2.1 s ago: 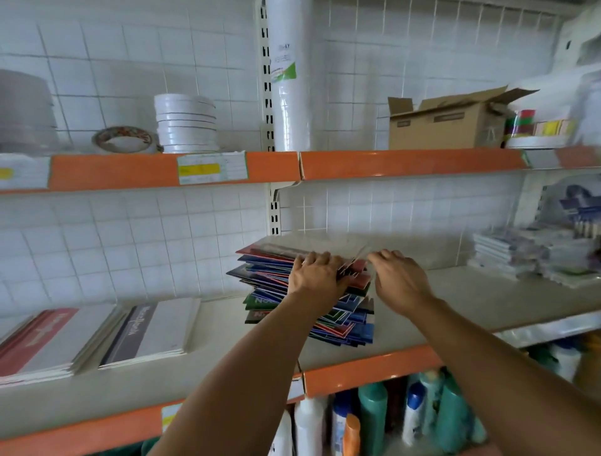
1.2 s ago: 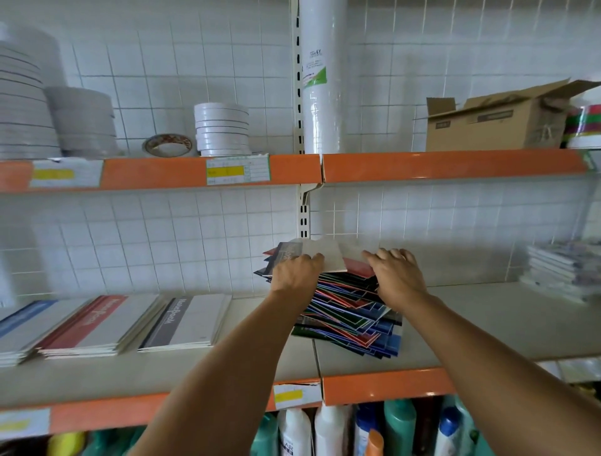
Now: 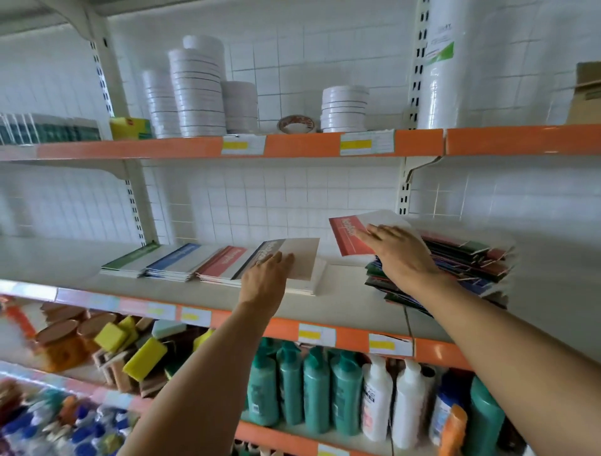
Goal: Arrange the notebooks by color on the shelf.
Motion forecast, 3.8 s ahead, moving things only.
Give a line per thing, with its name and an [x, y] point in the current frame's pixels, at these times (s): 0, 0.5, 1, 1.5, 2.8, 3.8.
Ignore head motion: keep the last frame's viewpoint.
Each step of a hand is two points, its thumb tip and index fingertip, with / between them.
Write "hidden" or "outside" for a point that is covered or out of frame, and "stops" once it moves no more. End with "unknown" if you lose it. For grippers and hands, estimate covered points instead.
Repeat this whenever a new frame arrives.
gray-striped notebook: [282, 259] [234, 269] [285, 270] [296, 274] stops
red-striped notebook: [371, 232] [306, 256] [329, 258] [333, 262] [234, 262] [231, 262]
left hand: [281, 265]/[291, 248] [227, 274]/[240, 263] [280, 283]/[288, 275] [307, 289]/[304, 268] [201, 252]/[202, 252] [253, 278]/[257, 278]
right hand: [395, 245]/[356, 215] [313, 264]/[284, 239] [335, 263]/[315, 239] [335, 266]/[321, 246] [206, 277]/[219, 258] [289, 303]/[311, 291]

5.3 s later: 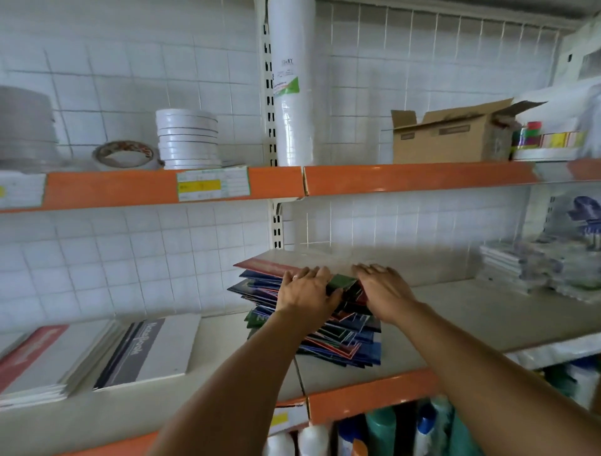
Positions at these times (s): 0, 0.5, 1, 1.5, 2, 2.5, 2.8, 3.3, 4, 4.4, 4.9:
red-striped notebook: [291, 263] [288, 268] [288, 272] [205, 306] [45, 382] outside [10, 371] [51, 357] stops
green-striped notebook: [352, 275] [341, 275] [340, 278] [296, 283] [159, 330] [114, 349] [123, 330] [129, 323] [40, 344] outside outside
left hand: [342, 287]/[329, 281] [295, 294]/[302, 267] [293, 295]/[300, 268] [201, 327]/[220, 292] outside/[39, 414] outside outside/[18, 356] [30, 380]/[55, 353] outside outside outside
right hand: [373, 292]/[350, 259] [368, 282]/[346, 267] [374, 293]/[334, 264] [337, 289]/[292, 264] [205, 340]/[153, 312] [147, 356]/[109, 329] [151, 338]/[121, 312] [147, 331]/[129, 303] [56, 360]/[43, 324] outside outside

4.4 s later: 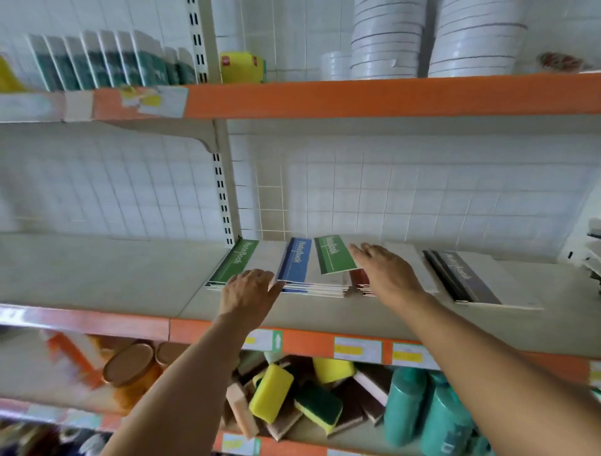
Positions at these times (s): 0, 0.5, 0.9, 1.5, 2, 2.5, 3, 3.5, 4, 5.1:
green-striped notebook: [346, 254] [244, 244] [248, 254] stops
left hand: [283, 279]/[275, 278] [208, 266]/[207, 265] [204, 258]/[203, 258] [224, 262]/[225, 264] [302, 304]/[303, 296] [492, 408]/[475, 396] outside outside outside outside
right hand: [379, 263]/[352, 235] [261, 253]/[244, 226] [250, 270]/[242, 253] [253, 277]/[269, 265] [345, 320]/[364, 304] [578, 450]/[591, 418] outside outside outside outside

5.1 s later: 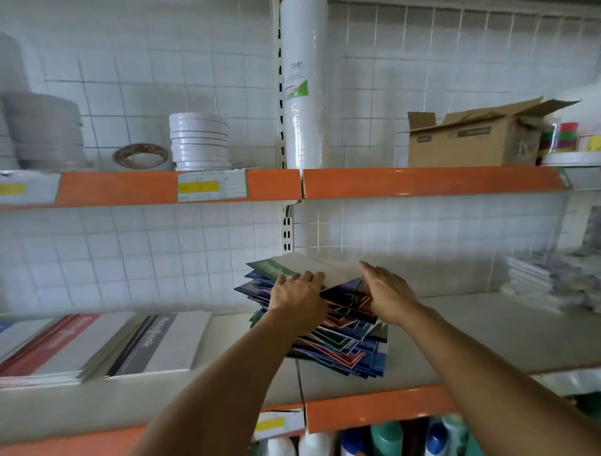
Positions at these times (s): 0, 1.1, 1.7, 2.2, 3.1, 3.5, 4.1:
green-striped notebook: [300, 268] [270, 291] [131, 346] outside outside outside outside
blue-striped notebook: [352, 275] [346, 283] [257, 284] [123, 342] [7, 342] outside outside
left hand: [326, 299]/[322, 273] [267, 315]/[280, 280] [109, 373]/[140, 327] outside outside outside outside
right hand: [379, 297]/[360, 253] [374, 298]/[337, 272] [282, 311]/[230, 276] [134, 368]/[82, 332] outside outside outside

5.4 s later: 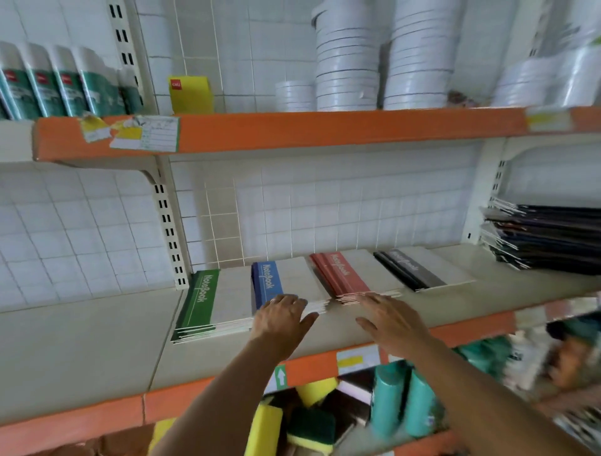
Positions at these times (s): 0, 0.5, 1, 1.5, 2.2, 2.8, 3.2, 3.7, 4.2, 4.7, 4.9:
blue-striped notebook: [566, 201] [566, 201] [566, 201] [566, 201] [566, 201] [557, 197] [555, 200] [566, 205] [600, 210] [590, 248] [564, 262]
left hand: [314, 309]/[306, 297] [469, 332]/[447, 319] [587, 314]/[557, 303] outside/[578, 244] outside [590, 217]/[581, 194] [578, 220]/[571, 200] [583, 216]/[575, 205] outside outside/[592, 231] [586, 273]/[567, 243]
right hand: [352, 314]/[352, 294] [553, 346]/[541, 316] outside outside outside outside outside outside outside outside outside

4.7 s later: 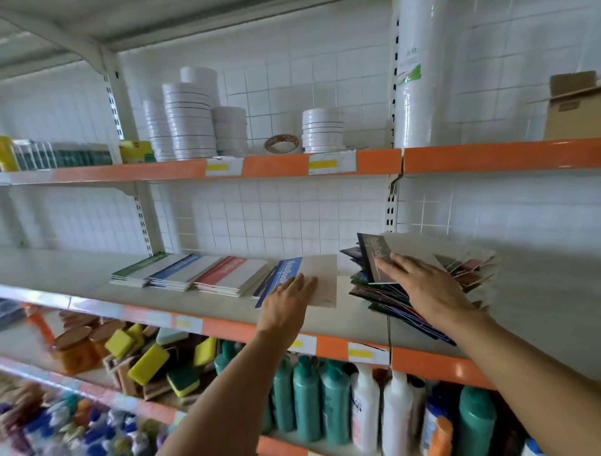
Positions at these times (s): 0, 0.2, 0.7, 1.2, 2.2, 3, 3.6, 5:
blue-striped notebook: [300, 280] [267, 285] [218, 287] [212, 280] [165, 263] [172, 265] [172, 265] hidden
gray-striped notebook: [396, 258] [362, 260] [296, 282] [285, 281] stops
left hand: [297, 288]/[314, 266] [265, 296]/[282, 271] [207, 336]/[226, 306] [208, 287]/[226, 270] [156, 277]/[173, 283] [179, 287]/[188, 270] [193, 275]/[201, 267] [375, 282]/[382, 271]
right hand: [419, 279]/[374, 246] [377, 280]/[336, 249] [310, 327]/[282, 293] [280, 294]/[269, 279] [235, 285]/[248, 281] [230, 275]/[244, 273] [228, 283]/[241, 285] [438, 311]/[454, 298]

